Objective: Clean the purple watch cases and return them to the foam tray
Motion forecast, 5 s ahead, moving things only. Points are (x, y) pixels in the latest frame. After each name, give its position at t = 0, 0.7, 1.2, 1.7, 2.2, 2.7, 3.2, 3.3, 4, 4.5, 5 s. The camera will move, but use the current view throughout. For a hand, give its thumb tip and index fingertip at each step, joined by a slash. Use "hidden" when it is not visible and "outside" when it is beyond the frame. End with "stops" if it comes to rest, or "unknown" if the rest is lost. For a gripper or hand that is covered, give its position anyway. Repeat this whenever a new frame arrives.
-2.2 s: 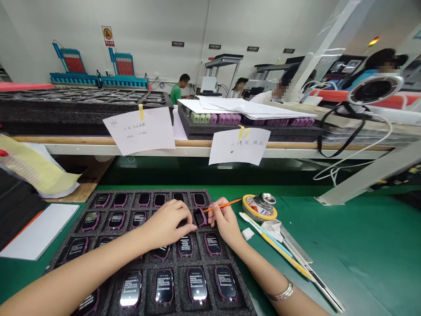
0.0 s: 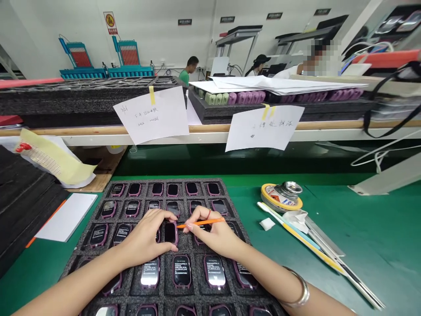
orange plastic pry stick: (201, 223) (198, 243) (202, 239) (210, 243) (234, 224) (237, 208) (231, 219) (229, 220) (237, 216) (268, 210) (256, 216)
purple watch case: (170, 233) (169, 232) (169, 234) (169, 235) (172, 241) hidden hidden hidden hidden (175, 226) (175, 226)
left hand: (173, 245)/(175, 222) (176, 247)/(178, 216) (175, 248)/(178, 217) (175, 248)/(177, 220) (181, 245)/(183, 230) (207, 248)/(206, 232) (202, 248)/(203, 227) (202, 250)/(201, 219) (207, 244)/(208, 227) (237, 248)/(236, 233) (229, 245)/(228, 226)
right hand: (186, 222)/(185, 227) (191, 230)/(173, 222) (192, 230)/(178, 234) (193, 233)/(182, 238) (217, 209)/(205, 205) (224, 204)/(220, 211) (214, 215)/(215, 226) (213, 217)/(215, 228) (224, 213)/(223, 223) (251, 208)/(244, 211) (241, 213)/(240, 221)

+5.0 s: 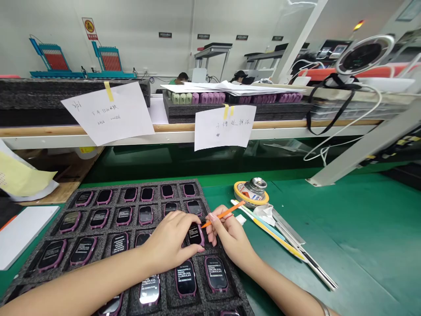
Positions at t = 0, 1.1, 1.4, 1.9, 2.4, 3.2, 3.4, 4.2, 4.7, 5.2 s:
orange plastic pry stick: (223, 214) (219, 215) (200, 222) (170, 235) (174, 238) (184, 238) (214, 220) (203, 232) (200, 236) (199, 237)
purple watch case: (195, 234) (190, 216) stops
purple watch case: (149, 290) (149, 290) (149, 268) (140, 269) (145, 264) (144, 260) (144, 261) hidden hidden hidden
purple watch case: (185, 279) (185, 279) (185, 279) (185, 279) (185, 279) (185, 279) (185, 279) (168, 253) stops
left hand: (201, 248)/(200, 228) (151, 309)/(162, 290) (155, 273)/(157, 260) (140, 272)/(149, 259) (147, 275)/(151, 255) (144, 270)/(155, 244) (153, 268)/(167, 247) (170, 256)/(176, 248) (170, 264)/(174, 236) (171, 266)/(176, 240)
right hand: (209, 213)/(210, 222) (206, 210)/(202, 216) unknown

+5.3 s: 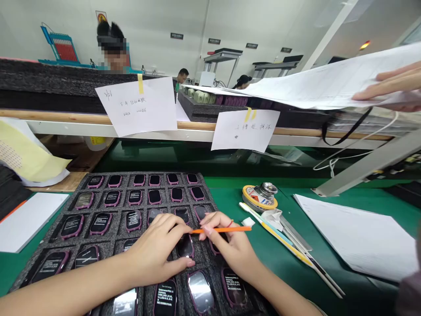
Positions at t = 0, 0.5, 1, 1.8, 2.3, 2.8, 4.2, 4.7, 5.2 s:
orange plastic pry stick: (221, 230) (249, 207) (236, 216) (237, 214) (266, 220) (267, 265) (265, 264) (264, 251) (227, 237)
purple watch case: (235, 288) (235, 288) (235, 288) (235, 288) (233, 293) (222, 277) (231, 283) stops
purple watch case: (201, 291) (201, 291) (201, 291) (201, 291) (201, 291) (201, 291) (201, 291) (201, 291) (181, 285)
left hand: (188, 259)/(192, 236) (226, 262)/(220, 241) (213, 255)/(216, 236) (215, 258)/(220, 237) outside/(234, 281) (227, 290)/(235, 288) (226, 283)/(237, 269) unknown
right hand: (205, 223)/(206, 234) (239, 202)/(230, 209) (226, 210)/(223, 222) (224, 213)/(222, 223) (247, 213)/(238, 223) (253, 257)/(247, 272) (252, 259)/(243, 267) (250, 244)/(242, 252) (213, 235)/(206, 243)

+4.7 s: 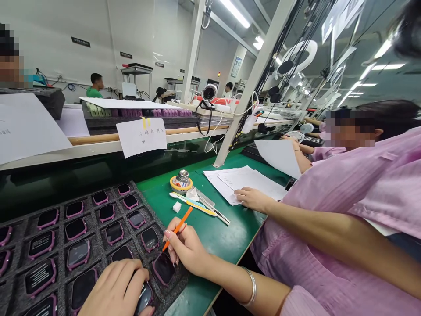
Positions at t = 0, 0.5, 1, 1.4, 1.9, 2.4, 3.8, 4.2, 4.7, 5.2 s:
orange plastic pry stick: (178, 228) (150, 234) (149, 257) (148, 256) (149, 254) (112, 292) (97, 309) outside outside outside
purple watch case: (143, 298) (121, 312) (131, 314) (131, 309) outside outside outside hidden hidden hidden
right hand: (165, 229)/(167, 239) (132, 241)/(136, 250) (129, 272)/(139, 276) (130, 272)/(137, 280) (129, 271)/(137, 279) (85, 304)/(104, 303) outside outside outside outside

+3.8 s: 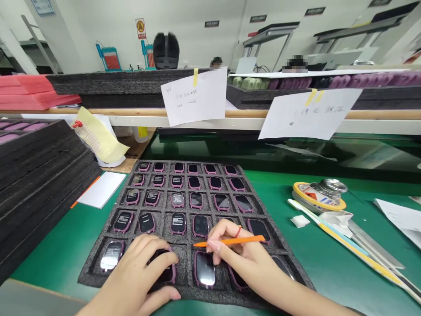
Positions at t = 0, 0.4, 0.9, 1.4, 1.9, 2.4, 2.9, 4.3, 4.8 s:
orange plastic pry stick: (229, 241) (200, 242) (202, 251) (203, 254) (173, 243) (160, 243) (162, 244) (131, 241) (135, 230)
purple watch case: (141, 255) (141, 255) (141, 255) (141, 255) (126, 268) (128, 267) (131, 264) (136, 262) (136, 262)
purple watch case: (112, 255) (112, 255) (112, 255) (112, 255) (112, 255) (112, 255) (112, 255) (97, 264) (101, 259)
left hand: (174, 284)/(177, 263) (172, 279)/(173, 269) (172, 282)/(169, 259) (153, 266)/(151, 260) (135, 276)/(141, 261) (140, 281)/(134, 252) (125, 265)/(122, 261) (112, 271)/(102, 249) (107, 268)/(111, 247)
right hand: (207, 238)/(210, 248) (179, 241)/(189, 247) (182, 249)/(188, 258) (183, 250)/(189, 262) (151, 250)/(160, 251) (140, 243)/(150, 251) (140, 245)/(152, 253) (118, 249)/(117, 249) (124, 235)/(124, 234)

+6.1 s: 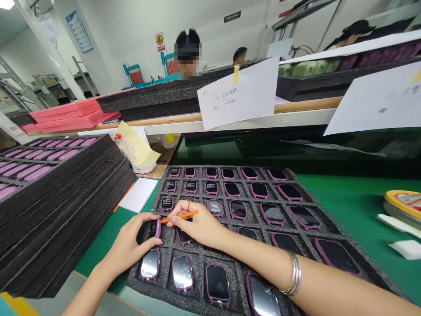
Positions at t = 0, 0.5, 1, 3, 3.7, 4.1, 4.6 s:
orange plastic pry stick: (180, 217) (180, 215) (207, 203) (241, 200) (244, 198) (241, 201) (246, 211)
purple watch case: (153, 229) (154, 227) hidden hidden (162, 228) stops
purple watch case: (184, 234) (184, 234) (180, 233) (187, 225) hidden hidden (185, 231)
purple watch case: (220, 235) (220, 235) (220, 235) (220, 235) (220, 235) (212, 238) (211, 238)
left hand: (159, 235)/(157, 218) (160, 234)/(159, 217) (190, 241)/(192, 233) (198, 232)/(201, 218) (224, 246)/(232, 229) (219, 247)/(220, 231) (214, 246)/(216, 230)
right hand: (171, 217)/(172, 220) (171, 215)/(174, 218) (194, 202)/(199, 203) (228, 192)/(228, 201) (236, 186)/(231, 198) (229, 190)/(226, 201) (233, 199)/(232, 210)

